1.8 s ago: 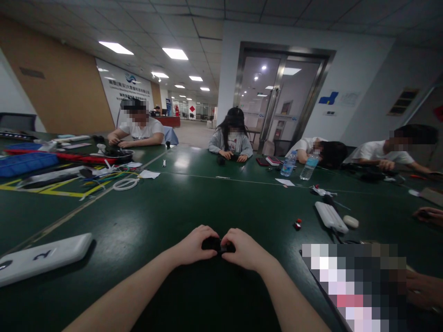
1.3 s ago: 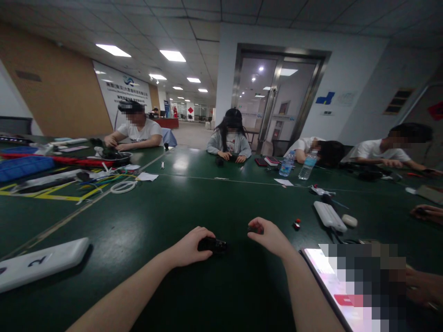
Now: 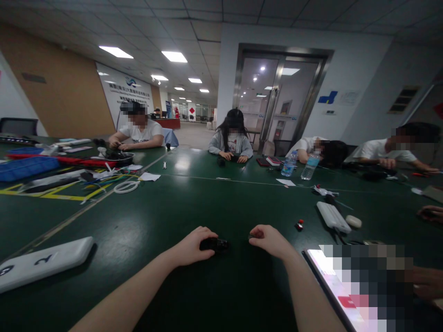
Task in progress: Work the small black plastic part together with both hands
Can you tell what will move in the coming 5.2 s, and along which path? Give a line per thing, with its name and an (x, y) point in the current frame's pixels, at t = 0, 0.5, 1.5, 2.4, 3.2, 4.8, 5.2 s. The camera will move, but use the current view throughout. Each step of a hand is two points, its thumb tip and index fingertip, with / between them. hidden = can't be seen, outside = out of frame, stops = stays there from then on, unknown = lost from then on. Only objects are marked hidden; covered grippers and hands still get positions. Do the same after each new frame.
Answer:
small black plastic part: (215, 244) (215, 245) (214, 245) (213, 244) (216, 241) (120, 219) (120, 219)
left hand: (213, 254)/(219, 238) (213, 254)/(219, 239) (213, 254)/(220, 241) (213, 254)/(220, 237) (212, 253)/(222, 253) unknown
right hand: (250, 241)/(249, 235) (250, 243)/(250, 237) (224, 251)/(223, 244) (221, 255)/(219, 248) (221, 253)/(217, 249) (247, 229)/(244, 226) (247, 229)/(244, 226)

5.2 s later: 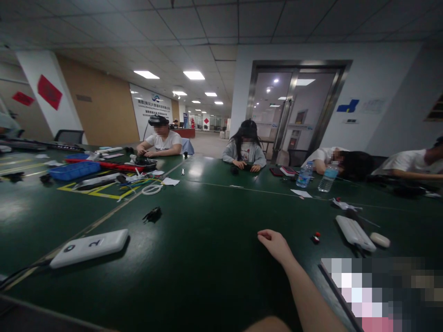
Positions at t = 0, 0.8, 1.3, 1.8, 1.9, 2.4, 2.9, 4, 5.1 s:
small black plastic part: (152, 215) (152, 215) (152, 215) (152, 215) (154, 214) (157, 213) (163, 212) (236, 246) (234, 245)
right hand: (260, 237)/(258, 234) (260, 238)/(257, 234) (259, 237)/(257, 235) (259, 238)/(257, 235) (259, 238)/(256, 234) (259, 238)/(256, 234) (259, 239)/(256, 234) (239, 257)/(236, 248) (263, 225)/(262, 224)

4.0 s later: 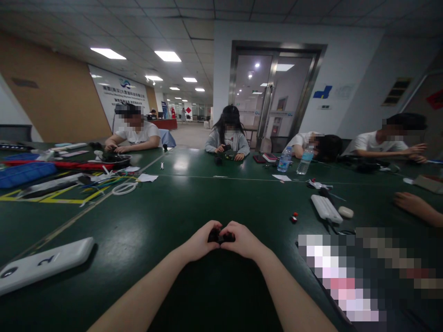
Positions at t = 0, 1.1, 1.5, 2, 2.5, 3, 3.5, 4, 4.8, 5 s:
small black plastic part: (219, 236) (217, 236) (216, 236) (213, 237) (213, 236) (213, 238) (138, 211) (129, 213) stops
left hand: (219, 246)/(223, 228) (214, 244)/(220, 229) (214, 244)/(220, 231) (214, 245)/(221, 231) (215, 245)/(220, 231) (215, 247)/(224, 243) (138, 212)/(138, 209) (128, 214)/(127, 211) stops
right hand: (222, 247)/(219, 238) (245, 213)/(244, 211) (248, 214)/(248, 214) (220, 243)/(217, 238) (222, 244)/(217, 239) (221, 246)/(216, 241) (247, 219)/(244, 216) (244, 223)/(241, 220) stops

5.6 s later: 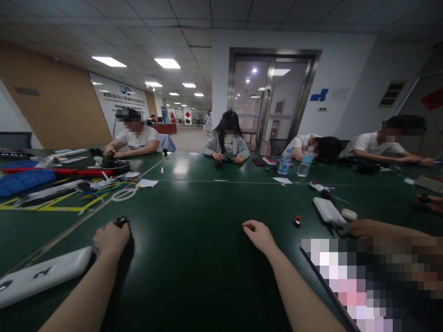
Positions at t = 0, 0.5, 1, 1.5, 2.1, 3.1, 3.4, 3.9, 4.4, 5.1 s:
small black plastic part: (121, 222) (191, 222) (215, 242) (217, 241) (218, 243) (217, 242) (217, 242) (216, 242) (218, 241) (135, 221)
tiny dark gray insert piece: hidden hidden hidden (245, 220) (245, 222) (249, 222) (237, 222) hidden hidden hidden
left hand: (127, 222)/(116, 227) (186, 228)/(187, 217) (213, 248)/(219, 235) (213, 249)/(219, 235) (215, 249)/(221, 236) (215, 250)/(222, 236) (215, 251)/(222, 235) (215, 251)/(220, 232) (215, 251)/(225, 247) (132, 220)/(132, 218)
right hand: (246, 229)/(242, 226) (246, 226)/(243, 223) (219, 252)/(216, 244) (246, 220)/(248, 216) (246, 223)/(246, 217) (250, 221)/(252, 218) (238, 227)/(237, 221) (223, 249)/(219, 242) (223, 251)/(219, 241) (241, 231)/(238, 228)

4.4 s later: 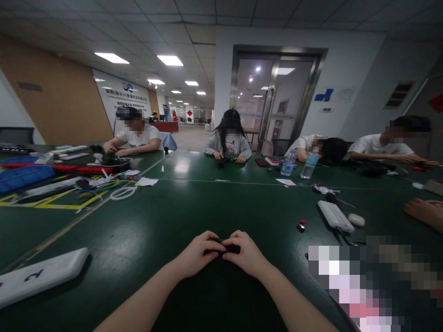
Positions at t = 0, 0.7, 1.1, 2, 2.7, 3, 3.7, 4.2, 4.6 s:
small black plastic part: (219, 245) (133, 221) (131, 221) (128, 221) (127, 222) (130, 221) (168, 223) (218, 247) (220, 245)
left hand: (216, 256)/(226, 252) (130, 221)/(130, 218) (129, 222)/(129, 218) (131, 221)/(118, 220) (133, 222)/(121, 223) (133, 223)/(123, 221) (170, 226)/(167, 220) (216, 254)/(224, 238) (216, 254)/(223, 236)
right hand: (224, 256)/(220, 245) (243, 234)/(239, 231) (243, 235)/(239, 232) (244, 236)/(239, 232) (243, 236)/(239, 232) (243, 236)/(239, 232) (242, 237)/(237, 233) (225, 255)/(222, 249) (253, 221)/(253, 219)

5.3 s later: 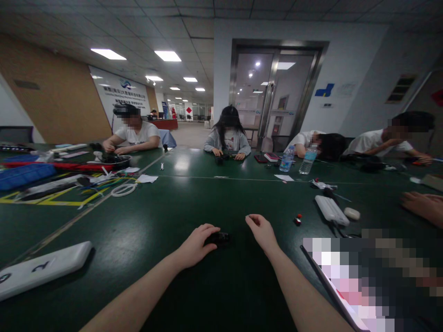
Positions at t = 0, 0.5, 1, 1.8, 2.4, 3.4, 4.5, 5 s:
small black plastic part: (218, 238) (218, 239) (218, 239) (218, 239) (217, 238) (219, 236) (219, 236) (139, 214)
left hand: (214, 247)/(220, 230) (214, 246)/(221, 230) (215, 246)/(221, 230) (215, 246)/(221, 231) (215, 246)/(222, 233) (214, 248)/(226, 242) (213, 247)/(225, 241) (140, 215)/(139, 211)
right hand: (247, 218)/(246, 217) (247, 220)/(248, 216) (249, 218)/(250, 215) (247, 217)/(247, 214) (225, 244)/(221, 239) (228, 242)/(228, 244) (228, 243)/(228, 241) (243, 226)/(241, 225)

